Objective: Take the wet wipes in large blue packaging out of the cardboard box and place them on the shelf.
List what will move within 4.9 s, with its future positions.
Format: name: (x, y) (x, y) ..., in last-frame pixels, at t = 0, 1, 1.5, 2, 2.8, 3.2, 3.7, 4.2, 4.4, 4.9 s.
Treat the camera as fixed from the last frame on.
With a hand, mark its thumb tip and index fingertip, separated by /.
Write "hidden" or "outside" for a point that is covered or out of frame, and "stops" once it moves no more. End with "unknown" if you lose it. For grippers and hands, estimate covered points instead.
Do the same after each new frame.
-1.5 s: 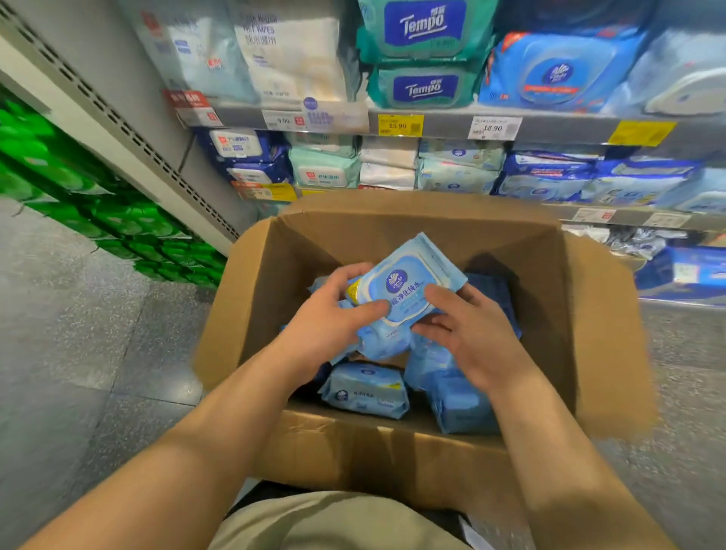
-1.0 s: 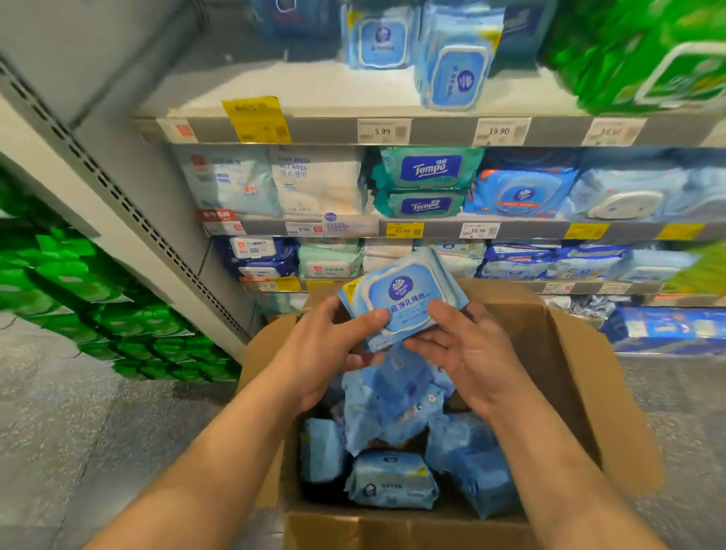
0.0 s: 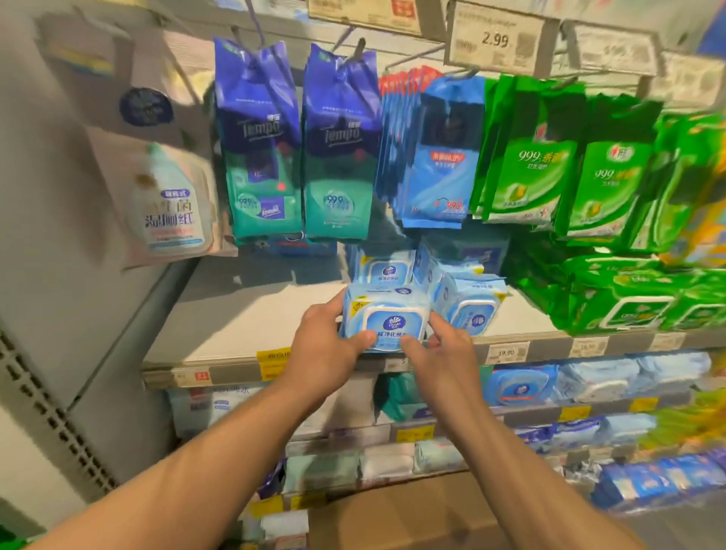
small light-blue Vinda wipes pack: (387, 319) (390, 286) stops
left hand: (380, 331)/(370, 295) (370, 292)/(367, 287) (375, 289)/(363, 291) (375, 302)/(363, 297) (416, 440)/(407, 427) outside/(437, 541) outside outside outside outside
right hand: (401, 339)/(405, 334) (384, 302)/(398, 291) (374, 308)/(400, 287) (377, 321)/(381, 296) (468, 462)/(456, 425) (507, 527)/(493, 487) outside outside outside outside

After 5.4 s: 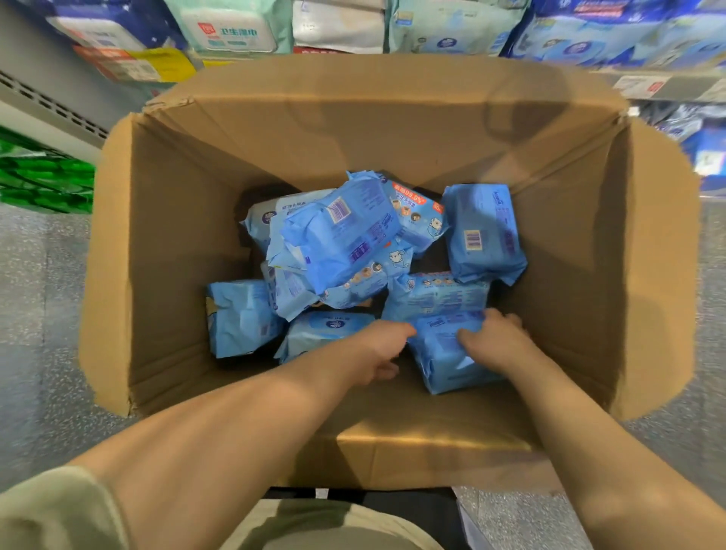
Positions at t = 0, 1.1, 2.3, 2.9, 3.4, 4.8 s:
left hand: (413, 329)/(405, 336) (412, 304)/(413, 309) unknown
right hand: (457, 331)/(482, 317) (469, 289)/(458, 311) unknown

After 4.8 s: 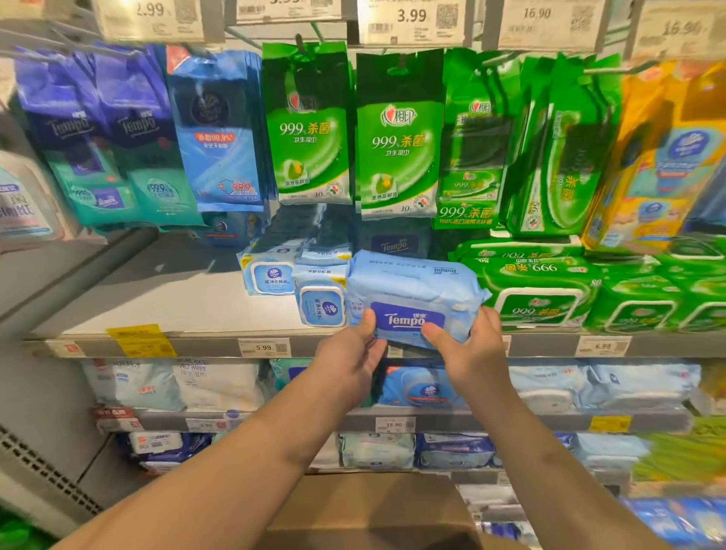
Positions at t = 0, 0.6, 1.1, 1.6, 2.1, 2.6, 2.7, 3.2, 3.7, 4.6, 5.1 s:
large blue Tempo wipes pack: (413, 299) (406, 291) (403, 286) (403, 287) (396, 287) (395, 285) (393, 285) (395, 283) (393, 275) (394, 264) (391, 261)
left hand: (379, 312)/(378, 318) (372, 296)/(372, 309) (376, 314)/(378, 322) (370, 301)/(372, 294) (370, 311)/(342, 236) (356, 309)/(336, 254) (353, 309)/(332, 259) (349, 305)/(328, 257) (343, 308)/(325, 263) (368, 281)/(337, 243) (366, 286)/(334, 246)
right hand: (427, 331)/(448, 308) (433, 312)/(440, 294) (436, 306)/(448, 288) (440, 316)/(451, 296) (396, 317)/(411, 265) (414, 311)/(417, 269) (413, 310)/(416, 269) (413, 311)/(419, 269) (408, 302)/(411, 263) (383, 280)/(398, 245) (380, 277)/(396, 237)

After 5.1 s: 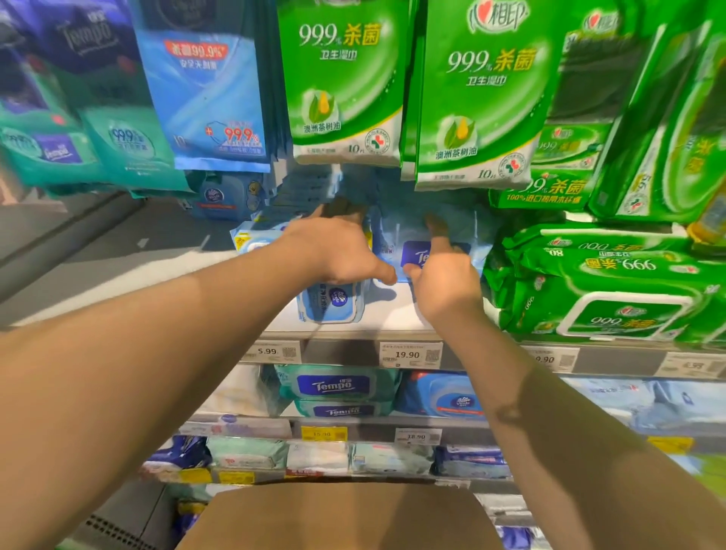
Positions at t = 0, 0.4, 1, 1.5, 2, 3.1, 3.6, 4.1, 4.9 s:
small light-blue Vinda wipes pack: (332, 298) (332, 298) (332, 298) (329, 288) (324, 292) hidden hidden hidden (340, 282)
left hand: (399, 278)/(356, 224) (400, 278)/(356, 222) (262, 191)/(289, 216) (297, 232)/(349, 247) (291, 230)/(327, 246) outside outside outside outside
right hand: (411, 266)/(433, 216) (417, 273)/(426, 240) (409, 255)/(419, 241) (321, 300)/(358, 260) (333, 299)/(372, 256) outside outside outside outside

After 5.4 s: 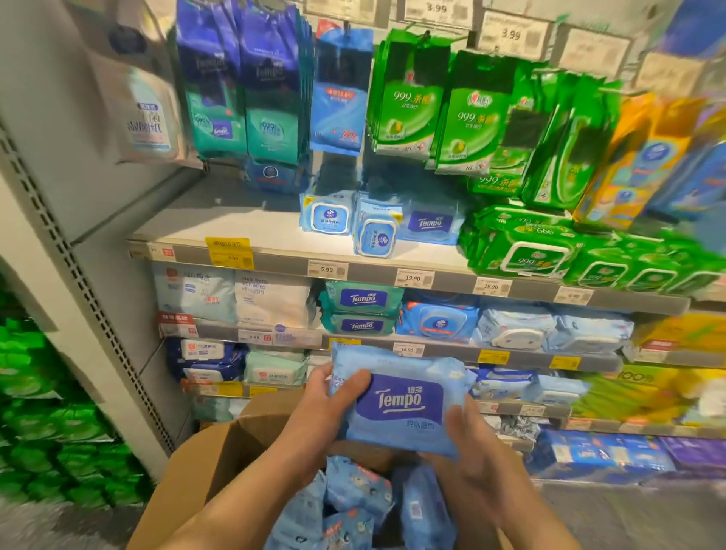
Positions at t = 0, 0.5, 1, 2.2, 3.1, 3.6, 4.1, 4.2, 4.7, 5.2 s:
large blue Tempo wipes pack: (399, 399) (466, 302) (464, 237) (438, 232) (438, 232) (438, 239) stops
left hand: (373, 371)/(352, 369) (434, 309)/(421, 297) (428, 253)/(431, 234) (397, 247)/(393, 230) (367, 254)/(364, 221) (388, 245)/(358, 211) (370, 313)/(349, 282) (351, 336)/(336, 304) (243, 441)/(259, 418) (314, 496)/(327, 491)
right hand: (425, 408)/(419, 395) (462, 339)/(492, 303) (464, 273)/(489, 244) (455, 258)/(478, 238) (423, 257)/(440, 224) (427, 271)/(448, 236) (408, 325)/(422, 292) (397, 345)/(410, 312) (324, 463)/(345, 421) (404, 518)/(415, 486)

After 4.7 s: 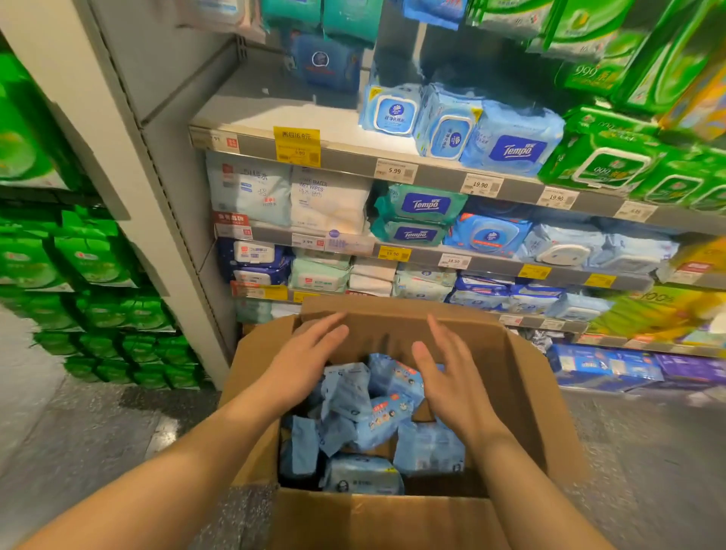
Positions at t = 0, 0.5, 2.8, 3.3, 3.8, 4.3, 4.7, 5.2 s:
large blue Tempo wipes pack: (473, 383) (473, 383) hidden (510, 295) (553, 153) (545, 101) (539, 97) (533, 99)
left hand: (346, 320)/(349, 306) (394, 373)/(399, 372) (427, 352)/(428, 361) (494, 275)/(472, 272) (535, 135)/(528, 134) (537, 105)/(514, 80) (517, 110)/(500, 87) (509, 118)/(491, 89)
right hand: (417, 342)/(429, 310) (468, 394)/(472, 372) unknown

